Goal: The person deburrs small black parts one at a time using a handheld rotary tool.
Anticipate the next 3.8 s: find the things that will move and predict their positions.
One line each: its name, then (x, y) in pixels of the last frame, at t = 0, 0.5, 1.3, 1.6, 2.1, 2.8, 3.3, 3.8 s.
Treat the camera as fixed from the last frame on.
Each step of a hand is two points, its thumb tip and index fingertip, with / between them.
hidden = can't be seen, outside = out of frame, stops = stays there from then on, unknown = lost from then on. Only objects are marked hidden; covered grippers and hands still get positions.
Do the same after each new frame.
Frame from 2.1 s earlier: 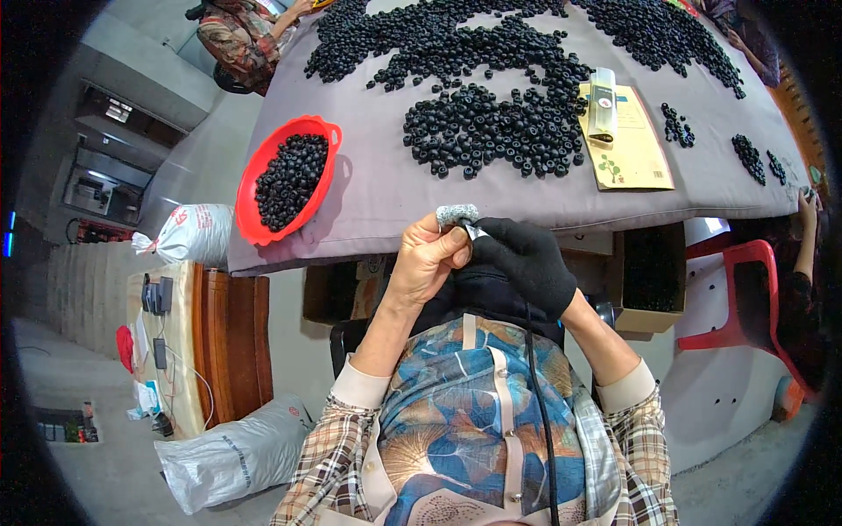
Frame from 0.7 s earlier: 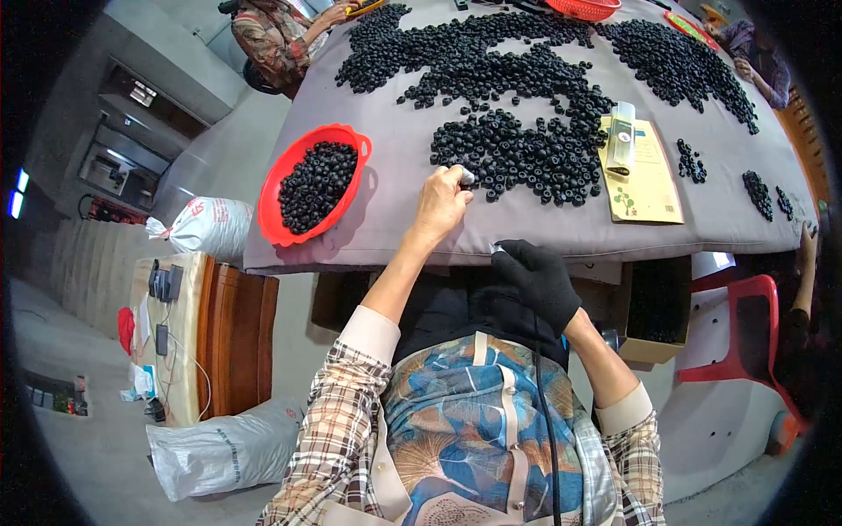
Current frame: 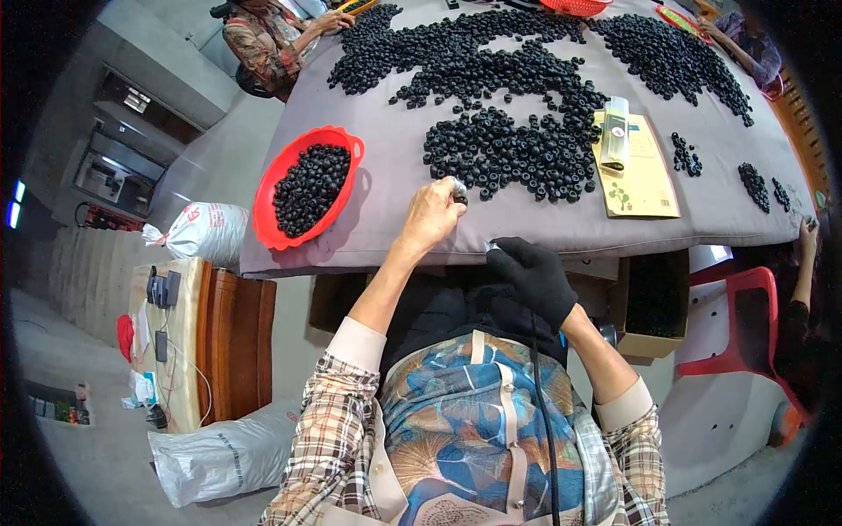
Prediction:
small black ring part: (460, 199) (469, 211) (486, 238) (485, 242) (475, 238) stops
left hand: (458, 207)/(454, 195) (459, 205)/(456, 200) (487, 244)/(493, 234) (482, 249)/(489, 242) (475, 243)/(482, 234) (477, 244)/(484, 232) stops
right hand: (494, 257)/(494, 249) (494, 256)/(495, 248) (499, 253)/(496, 247) (493, 272)/(491, 249) (488, 290)/(484, 254) stops

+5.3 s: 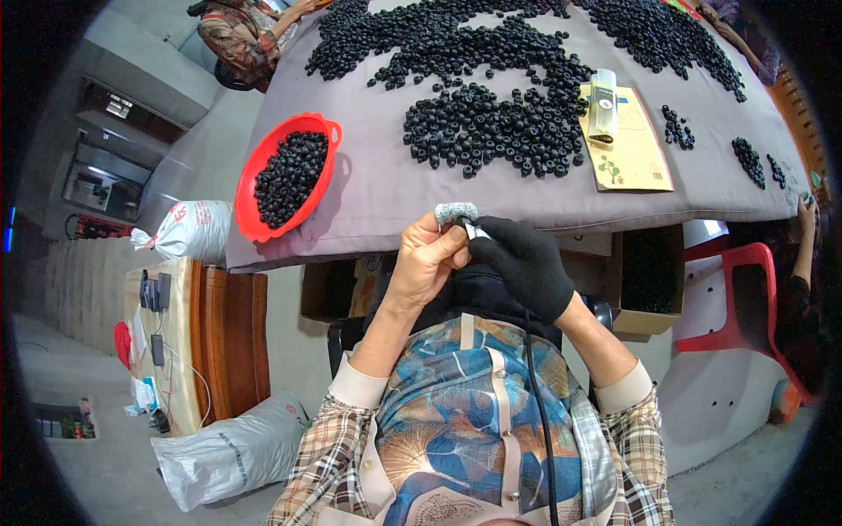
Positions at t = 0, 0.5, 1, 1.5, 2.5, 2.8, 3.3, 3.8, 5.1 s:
small silver deburring tool: (475, 231) (487, 222) (482, 225) (484, 219) (507, 218) (506, 218) (484, 230) (483, 231) (480, 236)
left hand: (461, 226)/(470, 215) (360, 182)/(360, 167) (442, 181)/(439, 165) (467, 172)/(458, 171) (480, 230)/(490, 231) (476, 231)/(485, 227) (468, 222)/(477, 207) stops
right hand: (472, 275)/(472, 236) (490, 236)/(489, 222) (487, 238)/(485, 225) (487, 235)/(486, 224) (489, 229)/(498, 204) (486, 231)/(499, 201) (485, 251)/(482, 222) (484, 250)/(481, 220) (481, 258)/(479, 228)

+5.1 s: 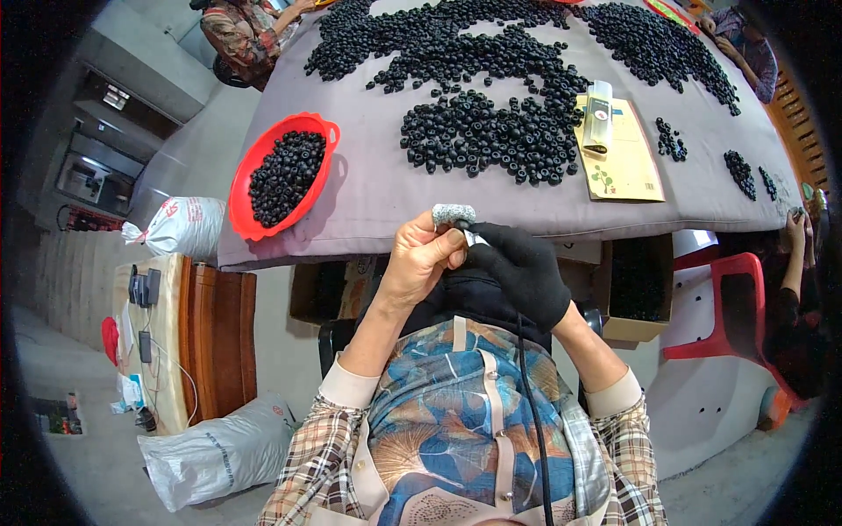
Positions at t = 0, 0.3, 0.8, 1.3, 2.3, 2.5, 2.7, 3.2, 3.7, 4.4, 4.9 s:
small silver deburring tool: (474, 239) (474, 240) (471, 236) (474, 228) (480, 219) (485, 219) (481, 218) (486, 217) (512, 210) (505, 218) (483, 228)
small black ring part: hidden hidden hidden hidden hidden hidden (469, 172) hidden hidden hidden (469, 212)
left hand: (460, 232)/(470, 217) (460, 234)/(469, 218) (459, 234)/(468, 219) (284, 169)/(277, 156) (473, 174)/(471, 161) (473, 180)/(473, 164) (469, 181)/(469, 170) (468, 188)/(467, 182) (487, 214)/(496, 212) (484, 235)/(490, 238) (462, 215)/(474, 204)
right hand: (475, 261)/(474, 232) (469, 282)/(467, 242) (467, 278)/(465, 238) (478, 238)/(476, 227) (484, 231)/(483, 221) (486, 231)/(485, 220) (487, 230)/(486, 219) (487, 230)/(487, 219) (500, 216)/(504, 200) (489, 227)/(495, 205) (486, 247)/(484, 221)

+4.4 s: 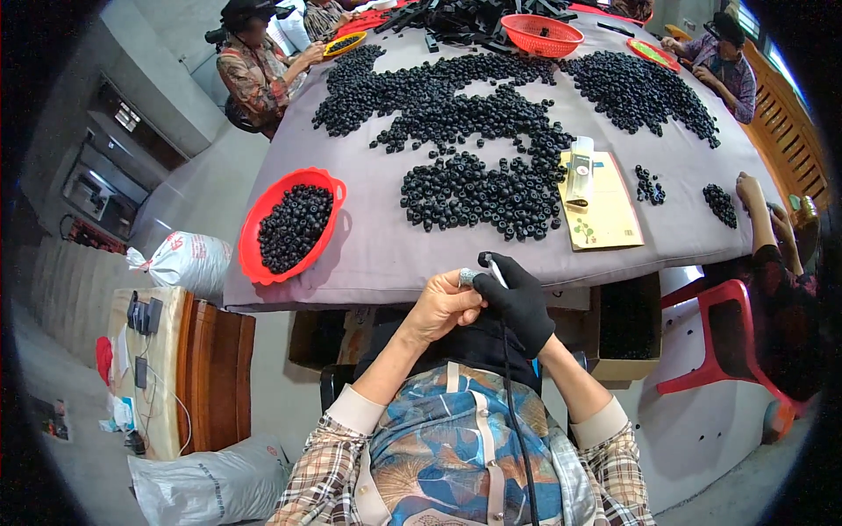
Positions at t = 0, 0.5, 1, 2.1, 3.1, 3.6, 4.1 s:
small silver deburring tool: (495, 271) (475, 280) (472, 282) (471, 282) (469, 279) (473, 274) (469, 281)
left hand: (476, 286)/(481, 289) (456, 269)/(467, 259) (462, 273)/(469, 264) (462, 280)/(472, 272) (463, 279)/(472, 273) (463, 277)/(471, 267) (457, 276)/(466, 266)
right hand: (480, 279)/(486, 259) (477, 297)/(475, 273) (470, 308)/(471, 276) (473, 299)/(469, 278) (473, 293)/(468, 279) (476, 288)/(471, 276) (472, 296)/(469, 277)

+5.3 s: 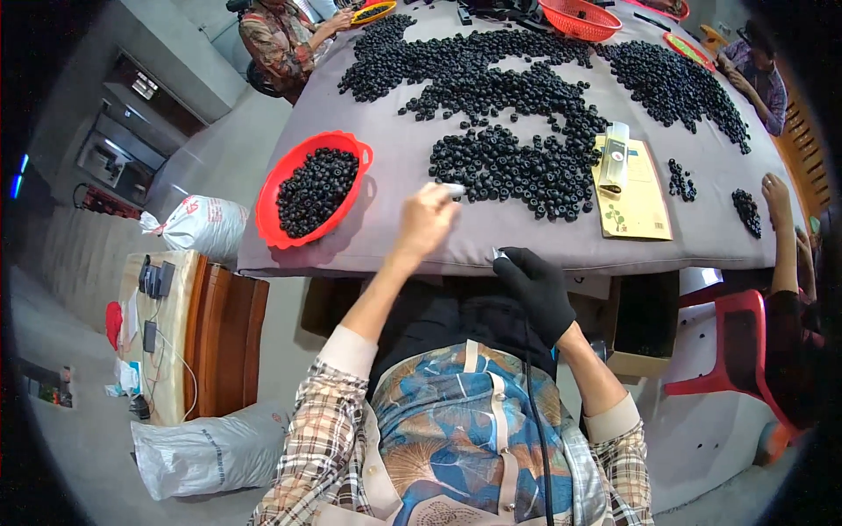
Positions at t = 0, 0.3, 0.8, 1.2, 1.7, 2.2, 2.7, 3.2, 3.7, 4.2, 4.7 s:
small silver deburring tool: (499, 254) (503, 251) (513, 243) (519, 244) (512, 255) (506, 257) (505, 256) stops
left hand: (451, 202)/(453, 187) (487, 196)/(484, 182) (492, 226)/(497, 217) (508, 250)/(514, 243) (492, 243)/(497, 233) (494, 250)/(504, 239) (494, 248)/(504, 240) (493, 249)/(504, 242) (495, 254)/(505, 246) (488, 248)/(498, 244) (487, 252)/(496, 245)
right hand: (502, 272)/(502, 259) (506, 264)/(505, 252) (514, 255)/(514, 244) (514, 256)/(511, 240) (511, 268)/(512, 250) (505, 273)/(502, 251) (506, 271)/(502, 250) (506, 269)/(501, 252) (505, 269)/(501, 255) stops

